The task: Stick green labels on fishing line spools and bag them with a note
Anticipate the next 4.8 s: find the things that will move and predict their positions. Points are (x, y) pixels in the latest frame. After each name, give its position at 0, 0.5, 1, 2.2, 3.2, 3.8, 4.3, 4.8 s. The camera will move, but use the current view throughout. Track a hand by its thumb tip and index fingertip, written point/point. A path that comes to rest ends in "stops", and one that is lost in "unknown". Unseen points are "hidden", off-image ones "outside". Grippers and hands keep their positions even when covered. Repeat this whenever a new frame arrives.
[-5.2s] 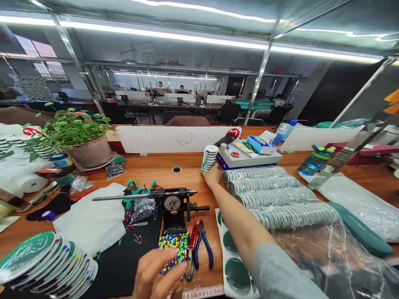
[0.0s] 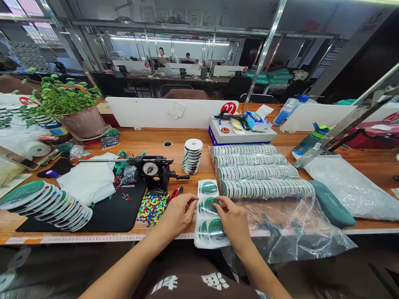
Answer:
white fishing line spool: (194, 145) (194, 145) (194, 145) (192, 145) (210, 195) (206, 196) (201, 196) (200, 215)
round green label: (209, 189) (213, 183) (214, 197) (225, 200) (211, 195) (207, 195) (201, 195) (200, 214)
round green label: (210, 206) (218, 205) (215, 214) (209, 208) hidden hidden hidden hidden
round green label: (216, 229) (224, 230) (217, 236) (212, 232) stops
white label backing strip: (210, 213) (219, 208) (217, 220) (212, 220) stops
left hand: (196, 202)/(199, 203) (200, 184)/(205, 191) (216, 187)/(210, 196) (195, 153)/(188, 142) (215, 210)/(209, 184) (215, 215)/(206, 186) (203, 198)/(198, 186) (207, 241)/(203, 200)
right hand: (214, 202)/(214, 201) (220, 201)/(221, 194) (217, 191)/(215, 185) (234, 197)/(234, 195) (217, 189)/(220, 187) (214, 192)/(215, 191) (214, 188)/(217, 181) (191, 203)/(197, 204)

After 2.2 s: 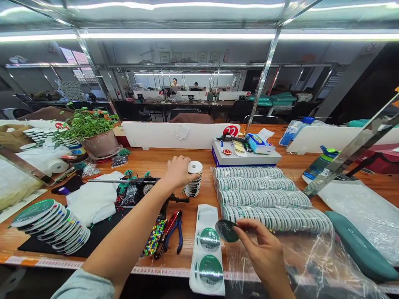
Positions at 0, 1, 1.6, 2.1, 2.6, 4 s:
white fishing line spool: (195, 167) (208, 225) (203, 226) (197, 225) (195, 248) (116, 240)
round green label: (227, 231) (209, 224) (205, 225) (198, 224) (196, 247) (116, 239)
white label backing strip: (208, 248) (208, 248) (208, 248) (208, 248) (208, 248) (199, 241)
left hand: (197, 175)/(191, 164) (214, 243)/(209, 211) (213, 248)/(206, 213) (201, 227)/(198, 212) (204, 282)/(202, 228) (197, 232)/(196, 251)
right hand: (236, 228)/(237, 225) (216, 218)/(220, 215) (213, 221)/(214, 220) (213, 217)/(217, 209) (189, 232)/(196, 233) (214, 258)/(208, 248)

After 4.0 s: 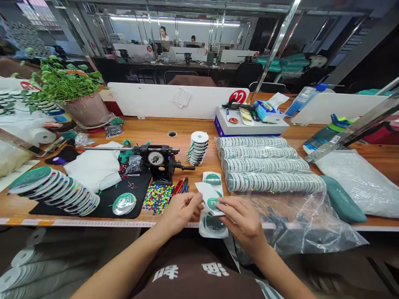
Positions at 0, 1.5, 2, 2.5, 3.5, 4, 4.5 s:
white fishing line spool: (199, 137) (199, 136) (220, 146) (220, 190) (215, 193) (213, 192) (206, 195)
round green label: (214, 204) (226, 201) (244, 190) (220, 189) (215, 192) (213, 191) (206, 194)
left hand: (204, 194)/(202, 209) (206, 145)/(192, 130) (216, 158)/(218, 135) (215, 206)/(221, 180) (217, 203)/(218, 183) (213, 204)/(214, 183) (210, 212)/(205, 183)
right hand: (220, 213)/(215, 206) (233, 198)/(231, 197) (247, 184)/(249, 178) (222, 184)/(224, 179) (219, 188)/(220, 186) (209, 186)/(213, 175) (203, 200)/(203, 182)

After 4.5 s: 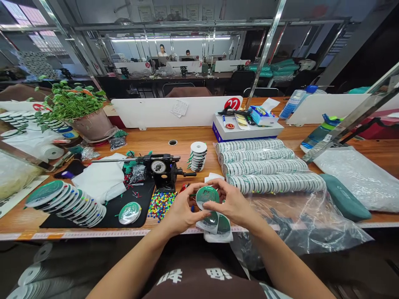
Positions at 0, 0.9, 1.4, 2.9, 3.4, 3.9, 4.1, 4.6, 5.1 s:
white fishing line spool: (208, 199) (129, 219) (127, 212) stops
white fishing line spool: (199, 147) (199, 147) (199, 147) (199, 146) (221, 159) (220, 194) (219, 195) (218, 196) (212, 198)
round green label: (208, 198) (129, 218) (127, 211) stops
round green label: (208, 221) (208, 221) (211, 214) (229, 201) (241, 192) (220, 193) (219, 195) (217, 196) (212, 197)
white label backing strip: (209, 214) (209, 214) (212, 202) (210, 174) stops
left hand: (213, 215)/(207, 188) (131, 225)/(122, 210) (212, 197)/(207, 209) (206, 151)/(194, 142) (217, 171)/(221, 149) (221, 211)/(226, 183) (219, 213)/(225, 184) (219, 216)/(225, 187) (216, 207)/(217, 187)
right hand: (206, 204)/(205, 187) (214, 236)/(213, 219) (221, 228)/(217, 218) (237, 197)/(238, 196) (247, 184)/(248, 180) (223, 185)/(223, 181) (222, 186)/(223, 183) (221, 188)/(222, 186) (212, 193)/(219, 175)

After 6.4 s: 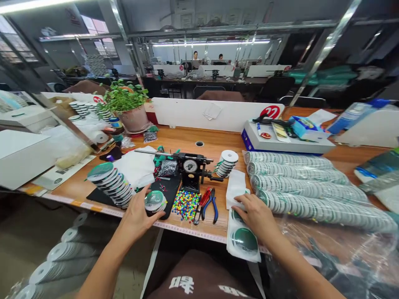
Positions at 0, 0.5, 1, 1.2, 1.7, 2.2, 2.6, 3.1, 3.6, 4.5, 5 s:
white fishing line spool: (229, 155) (229, 155) (229, 155) (229, 155) (229, 155) (229, 155) (229, 155) (229, 155) (229, 155) (253, 184) (248, 199)
round green label: hidden (240, 193) (240, 193) (240, 193) (240, 193) (240, 193) (244, 198) (248, 198) (262, 209) (266, 195) (247, 199)
round green label: hidden (241, 212) (241, 212) (241, 212) (241, 212) (241, 212) (246, 223) (250, 219) (237, 208) stops
white label backing strip: (236, 189) (254, 150) (203, 131) (197, 139) (209, 154) stops
white label backing strip: (242, 231) (242, 231) (242, 231) (242, 231) (242, 231) (243, 217) (249, 230) (255, 228) (236, 217) stops
left hand: (162, 208)/(151, 185) (153, 201)/(151, 189) (160, 211)/(163, 206) (165, 211)/(170, 206) (187, 213)/(194, 211) (229, 207)/(227, 208) (250, 189)/(241, 192) (256, 191)/(245, 199) (240, 177)/(243, 177) (252, 198)/(258, 176) (250, 214)/(254, 188)
right hand: (232, 204)/(235, 202) (273, 135)/(275, 139) (202, 122)/(203, 124) (199, 141)/(204, 141) (229, 155)/(234, 157) (245, 210)/(243, 206) (256, 205)/(255, 198) (253, 193)/(253, 193) (269, 210)/(268, 211) (279, 188)/(276, 179) (255, 192)/(255, 185)

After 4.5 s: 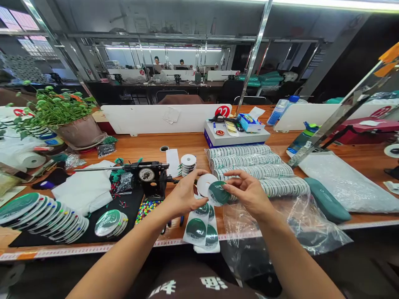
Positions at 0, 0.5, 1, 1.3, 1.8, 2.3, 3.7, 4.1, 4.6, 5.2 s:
white fishing line spool: (206, 185) (203, 200) (203, 201) (199, 202) (175, 223) (104, 233) (103, 222) stops
white fishing line spool: (188, 159) (188, 159) (188, 159) (188, 159) (188, 159) (188, 159) (188, 159) (191, 161) (198, 156) (196, 195)
round green label: (219, 193) (204, 200) (203, 201) (199, 201) (177, 222) (105, 232) (102, 221) stops
round green label: (202, 208) (202, 208) (202, 208) (202, 208) (202, 208) (202, 208) (201, 212) (218, 195) (218, 186) (196, 195)
white label backing strip: (199, 216) (199, 216) (199, 216) (199, 216) (199, 216) (199, 216) (202, 206) (198, 214) stops
left hand: (207, 199)/(210, 177) (205, 215)/(209, 189) (205, 215)/(208, 191) (200, 207)/(202, 190) (178, 235)/(174, 210) (109, 239)/(95, 218) (203, 191)/(199, 193) (200, 169)/(190, 160) (197, 165)/(192, 154) (199, 210)/(198, 184)
right hand: (223, 185)/(223, 176) (207, 193)/(207, 186) (206, 195)/(206, 188) (214, 185)/(215, 179) (183, 215)/(185, 210) (202, 227)/(205, 212) (209, 213)/(204, 216) (226, 196)/(226, 194) (223, 182)/(225, 177) (201, 190)/(203, 183)

